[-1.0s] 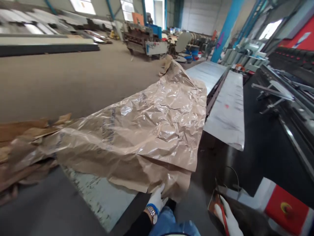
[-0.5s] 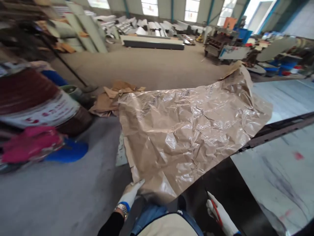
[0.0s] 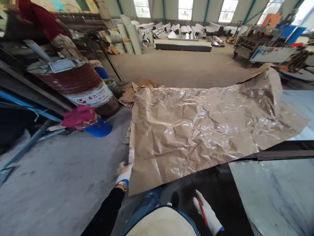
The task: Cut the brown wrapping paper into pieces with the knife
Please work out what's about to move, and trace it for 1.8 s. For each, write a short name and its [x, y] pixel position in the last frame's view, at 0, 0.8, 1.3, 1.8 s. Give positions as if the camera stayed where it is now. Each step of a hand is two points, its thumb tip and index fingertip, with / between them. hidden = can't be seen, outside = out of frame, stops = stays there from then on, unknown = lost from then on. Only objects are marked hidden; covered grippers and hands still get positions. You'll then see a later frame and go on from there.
red-handled scissors: [201, 206] [195, 208] [191, 189] [191, 194]
left hand: [133, 162]/[127, 162] [185, 173]/[184, 176] [181, 185]/[182, 179] [182, 174]/[183, 176]
right hand: [193, 198]/[194, 191] [190, 199]/[194, 192] [185, 184]/[188, 178] [190, 191]/[186, 184]

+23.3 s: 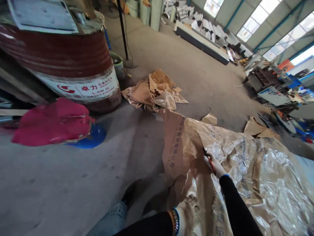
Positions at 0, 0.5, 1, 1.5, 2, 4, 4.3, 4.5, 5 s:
large brown wrapping paper sheet: hidden hidden [240, 150] [242, 148] [236, 141] [222, 129] [222, 115] [228, 103] [231, 107]
red-handled scissors: [210, 161] [203, 159] [204, 157] [201, 152] [198, 146] [189, 138] [191, 135] [194, 131] [197, 123]
right hand: [203, 158]/[205, 156] [200, 158]/[200, 154] [199, 153]/[198, 151] [197, 150]/[197, 147] [194, 142]/[194, 141] [183, 134]/[185, 139] [186, 130]/[186, 135] [189, 126]/[190, 127] [192, 117]/[190, 121]

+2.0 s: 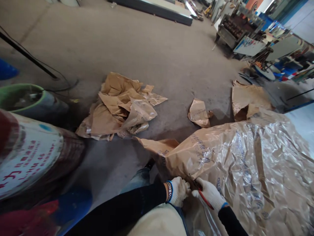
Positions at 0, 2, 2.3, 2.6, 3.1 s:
large brown wrapping paper sheet: [243, 167] [219, 148] [216, 143] [223, 144] [230, 159]
red-handled scissors: [201, 194] [186, 188] [187, 185] [189, 181] [189, 181]
left hand: [184, 206]/[185, 195] [163, 140]/[157, 142] [152, 119]/[152, 124] [149, 108]/[148, 112] [146, 106]/[146, 110]
right hand: [195, 192]/[194, 184] [178, 188]/[182, 186] [179, 183]/[181, 181] [181, 183]/[181, 170] [178, 183]/[178, 171]

